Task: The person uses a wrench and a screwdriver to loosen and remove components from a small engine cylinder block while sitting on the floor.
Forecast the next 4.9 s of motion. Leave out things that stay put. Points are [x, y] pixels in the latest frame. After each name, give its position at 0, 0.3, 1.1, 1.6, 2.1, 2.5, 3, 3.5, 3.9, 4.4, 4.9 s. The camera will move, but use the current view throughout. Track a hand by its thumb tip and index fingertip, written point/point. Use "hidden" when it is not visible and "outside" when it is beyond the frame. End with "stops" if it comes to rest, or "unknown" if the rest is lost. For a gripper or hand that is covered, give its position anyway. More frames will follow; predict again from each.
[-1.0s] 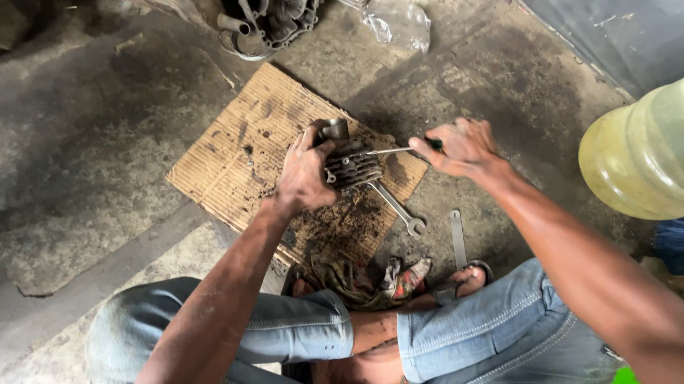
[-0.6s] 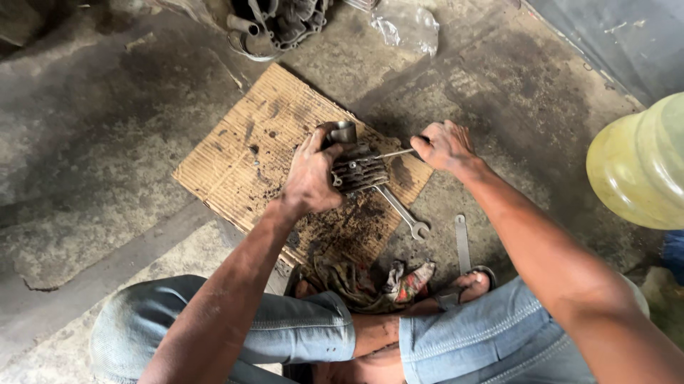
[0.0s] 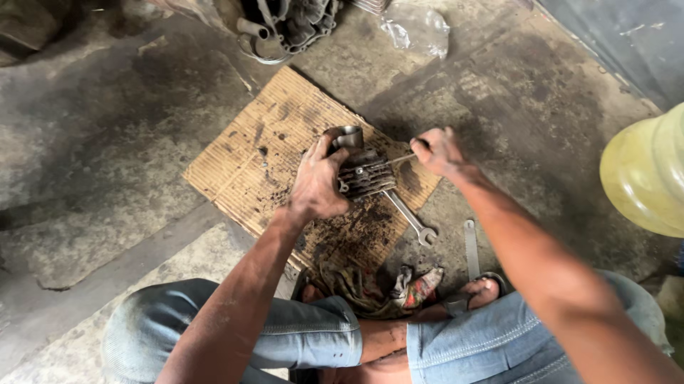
green-handled screwdriver: [413, 156] [432, 149] [420, 151] [403, 154] [424, 153] [375, 171] [439, 148] [442, 133] [447, 129] [437, 117] [472, 130]
left hand: [344, 202]/[357, 152] [338, 203]/[339, 140] [339, 206]/[341, 139] [346, 203]/[342, 138] [339, 205]/[336, 138] [348, 205]/[343, 141] [342, 203]/[344, 141] [349, 203]/[344, 137] [347, 205]/[344, 140] [347, 206]/[346, 140] [348, 197]/[346, 134]
right hand: [416, 144]/[421, 152] [435, 130]/[462, 149] [430, 131]/[457, 147] [411, 138]/[432, 151] [437, 135]/[461, 151] [381, 148]/[402, 163] [435, 152]/[454, 145] [491, 62]/[475, 56] [534, 68]/[517, 85] [519, 49]/[513, 67] [574, 70]/[553, 99]

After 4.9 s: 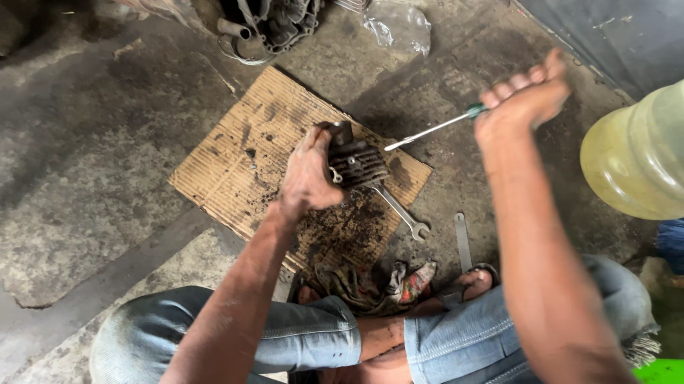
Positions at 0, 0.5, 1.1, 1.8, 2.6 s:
green-handled screwdriver: [455, 119] [438, 131] [433, 130] [419, 137] [416, 153]
right hand: [550, 56]/[531, 84] [532, 77]/[515, 105] [525, 65]/[512, 101] [475, 104]/[473, 108] [480, 114]/[477, 119]

